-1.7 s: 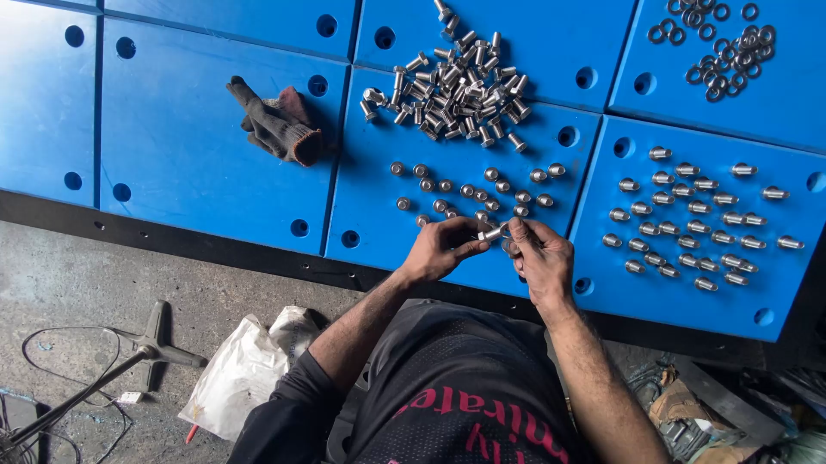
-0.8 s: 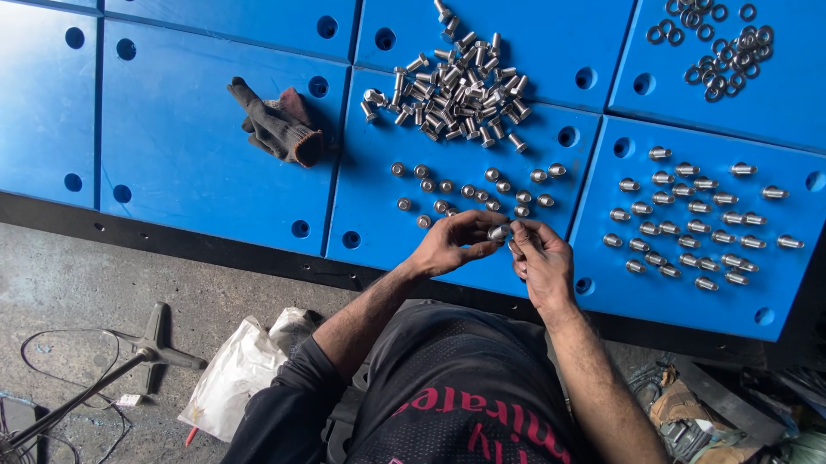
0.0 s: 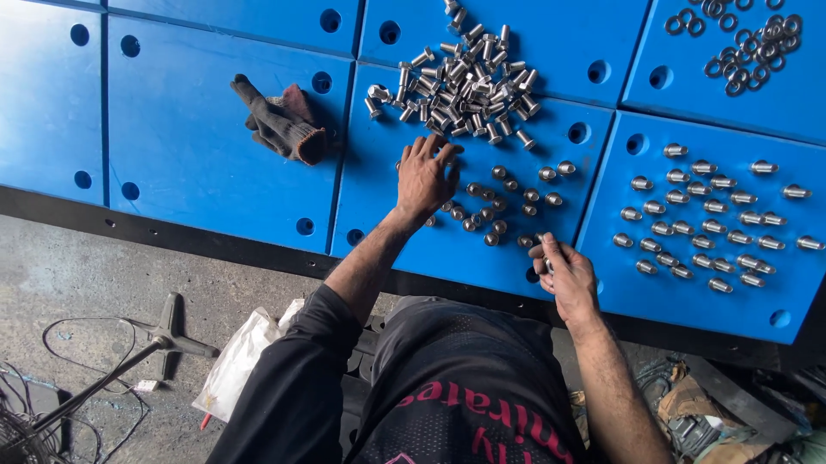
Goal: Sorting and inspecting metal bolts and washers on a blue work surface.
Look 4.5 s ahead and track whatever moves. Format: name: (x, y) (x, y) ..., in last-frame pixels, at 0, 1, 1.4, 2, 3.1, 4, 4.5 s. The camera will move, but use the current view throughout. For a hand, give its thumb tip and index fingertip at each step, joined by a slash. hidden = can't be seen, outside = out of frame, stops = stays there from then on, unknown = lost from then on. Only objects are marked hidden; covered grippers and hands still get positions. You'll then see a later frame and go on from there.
handful of steel washers: (547, 264) hidden hidden (531, 251) (598, 255) (602, 233) (603, 237)
steel hex bolt: (525, 139) (511, 142) (493, 175) (525, 243) hidden hidden hidden
steel hex bolt: hidden hidden hidden hidden (499, 108) (579, 212) (589, 211)
left hand: (454, 169)/(457, 152) (470, 209)/(470, 201) (475, 187)/(474, 188) (521, 248)/(528, 241) (504, 128)/(503, 109) (562, 205)/(566, 203) (563, 204)/(567, 202)
right hand: (547, 239)/(534, 255) (510, 153)/(525, 150) (505, 185)/(507, 189) (534, 253)/(522, 263) (595, 233)/(576, 237) (611, 202)/(592, 225) (595, 214)/(586, 232)

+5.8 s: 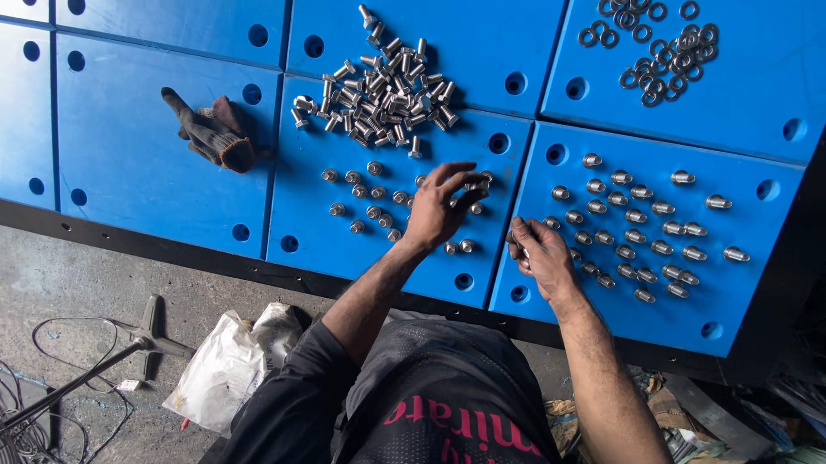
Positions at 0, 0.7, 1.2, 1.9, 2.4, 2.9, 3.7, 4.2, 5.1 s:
handful of steel washers: (524, 249) (517, 251) (508, 248) (521, 250) (530, 255) (519, 251) (518, 249) (526, 257) (502, 252)
steel hex bolt: (475, 183) (456, 167) stops
steel hex bolt: (414, 147) (399, 138) (479, 222) (462, 193) (423, 168) stops
steel hex bolt: hidden hidden hidden hidden hidden (410, 116) (482, 233) (459, 250) (423, 278)
left hand: (483, 196)/(483, 181) (419, 159)/(409, 146) (475, 229)/(481, 195) (470, 206)/(471, 190) (439, 169)/(428, 148) (421, 138)/(417, 126) (480, 242)/(491, 215) (446, 275)/(445, 263) (402, 145)/(398, 135)
right hand: (517, 221)/(513, 241) (513, 228)/(502, 242) (507, 226)/(499, 247) (519, 222)/(515, 250) (529, 226)/(509, 239) (517, 221)/(508, 241) (520, 215)/(507, 255) (520, 239)/(507, 242) (502, 237)/(492, 248)

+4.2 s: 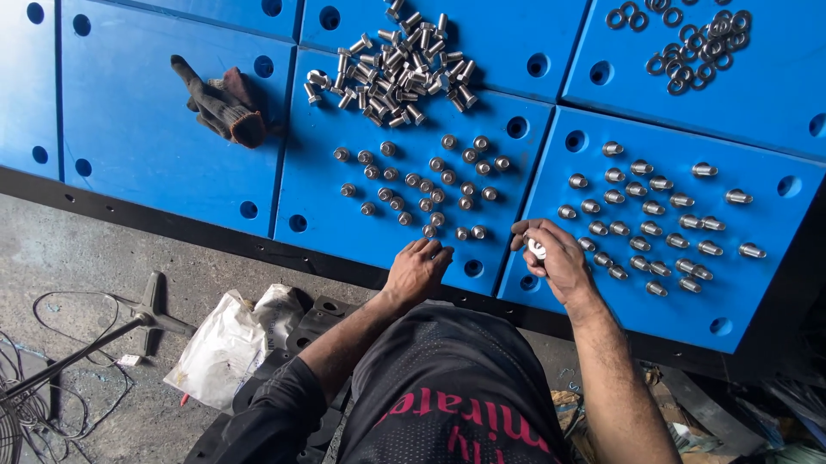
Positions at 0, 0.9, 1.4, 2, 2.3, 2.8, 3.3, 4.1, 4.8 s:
handful of steel washers: (536, 249) (512, 242) (494, 230) (489, 243) (490, 247) (493, 254) (496, 260) (487, 243) (503, 261)
steel hex bolt: (472, 238) (432, 265) stops
steel hex bolt: hidden (403, 116) (448, 186) (459, 239) (435, 232) (352, 213) (374, 193) stops
steel hex bolt: (312, 93) (312, 93) (312, 93) (312, 93) (312, 93) (312, 93) (312, 93) (429, 236) (375, 161)
left hand: (452, 264)/(452, 253) (413, 131)/(409, 120) (450, 176)/(450, 170) (448, 228)/(460, 223) (438, 243)/(438, 214) (359, 211)/(346, 209) (370, 129)/(354, 124) (442, 239)/(443, 215) (393, 165)/(388, 152)
right hand: (530, 230)/(517, 233) (514, 227)/(502, 238) (482, 213)/(482, 227) (462, 242)/(481, 253) (496, 228)/(511, 245) (479, 232)/(476, 242) (485, 243)/(487, 256) (466, 233)/(472, 246) (492, 239)/(494, 252)

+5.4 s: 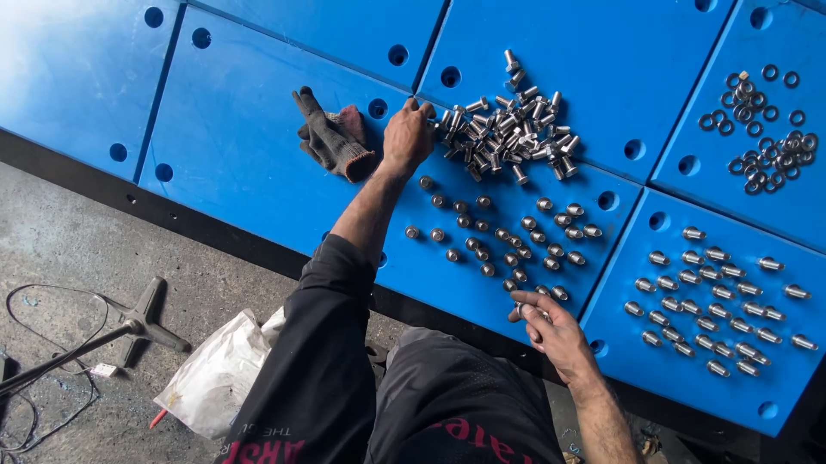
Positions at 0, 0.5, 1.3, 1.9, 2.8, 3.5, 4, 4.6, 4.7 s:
handful of steel washers: (530, 313) (537, 313) (543, 325) (536, 322) (547, 316) (550, 307) (554, 309) (539, 321) (544, 307)
steel hex bolt: (427, 116) (435, 157) (518, 295) (411, 205) hidden (417, 196) stops
steel hex bolt: hidden hidden (454, 150) (454, 150) (445, 143) (518, 290) (467, 206) (462, 189) (461, 187)
left hand: (430, 128)/(430, 116) (428, 156)/(428, 144) (495, 291)/(508, 272) (427, 203)/(421, 188) (450, 144)/(437, 139) (505, 291)/(511, 271) (480, 215)/(482, 200) (474, 177)/(462, 158) (478, 165)/(466, 150)
right hand: (524, 306)/(514, 298) (518, 301)/(516, 311) (545, 296)/(536, 318) (534, 296)/(527, 309) (528, 299)/(523, 308) (536, 289)/(532, 299) (552, 290)/(543, 299) (536, 297)/(520, 294) (529, 296)/(518, 284)

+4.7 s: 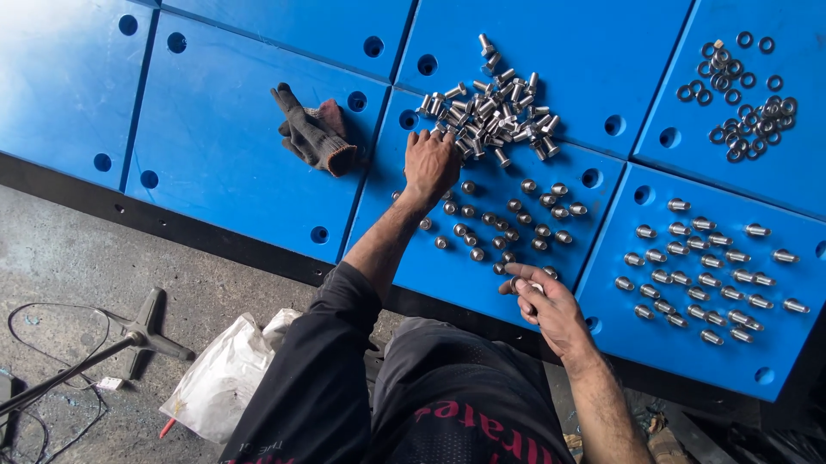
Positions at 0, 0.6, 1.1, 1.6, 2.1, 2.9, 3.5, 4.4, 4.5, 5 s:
handful of steel washers: (534, 291) (536, 278) (550, 279) (560, 285) (545, 290) (559, 290) (572, 282) (553, 301) (550, 303) (541, 313)
steel hex bolt: (447, 134) (503, 242) (512, 257) (522, 262) hidden hidden hidden hidden hidden hidden
steel hex bolt: hidden (505, 152) (505, 152) (505, 152) (505, 152) (527, 247) (563, 280) (522, 275) (501, 271) (434, 245)
left hand: (461, 156)/(449, 142) (495, 233)/(490, 234) (500, 250)/(499, 259) (530, 275)/(533, 254) (489, 198)/(488, 194) (534, 253)/(530, 238) (543, 277)/(538, 259) (513, 274)/(517, 265) (499, 273)/(501, 262) (441, 251)/(436, 236)
right hand: (519, 281)/(507, 270) (519, 262)/(513, 268) (528, 264)/(531, 269) (537, 269)/(541, 267) (535, 279)/(530, 272) (537, 274)/(537, 279) (557, 261)/(562, 265) (526, 287)/(531, 270) (543, 277)/(539, 277) (537, 282)/(526, 280)

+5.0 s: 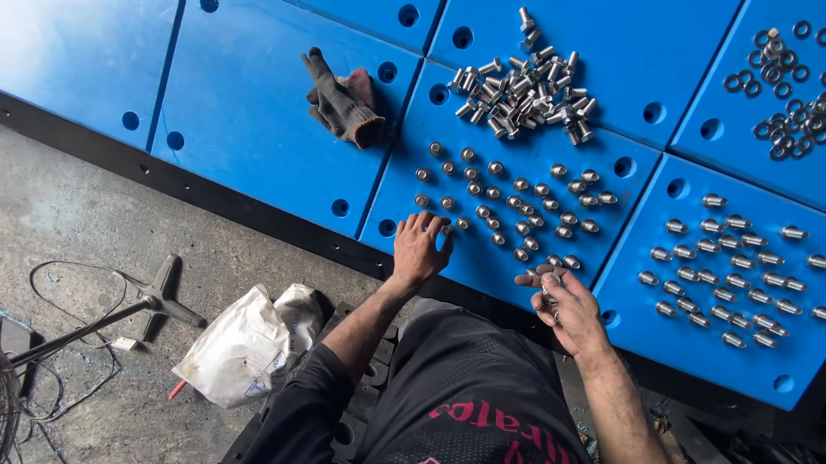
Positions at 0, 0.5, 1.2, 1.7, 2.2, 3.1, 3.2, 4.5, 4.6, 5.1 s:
handful of steel washers: (551, 305) (543, 293) (550, 270) (539, 289) (538, 271) (561, 265) (560, 263) (566, 283) (565, 288) hidden
steel hex bolt: hidden (458, 88) (513, 250) (521, 270) (489, 244) (500, 229) (500, 229) hidden hidden hidden
steel hex bolt: hidden hidden hidden hidden hidden (507, 64) (511, 64) (538, 276) (536, 279) (541, 288)
left hand: (451, 238)/(446, 222) (455, 114)/(465, 84) (505, 239)/(503, 237) (513, 284)/(521, 255) (487, 253)/(493, 248) (505, 87)/(517, 65) (513, 94)/(524, 70) (532, 275)/(537, 264) (532, 279)/(538, 272) (542, 296)/(545, 286)
right hand: (549, 274)/(538, 271) (535, 264)/(518, 265) (520, 260)/(525, 263) (520, 277)/(532, 269) (528, 262)/(525, 260) (549, 252)/(539, 251) (545, 251)/(538, 257) (551, 268)/(546, 281) (549, 273)/(551, 280) (558, 277)/(557, 287)

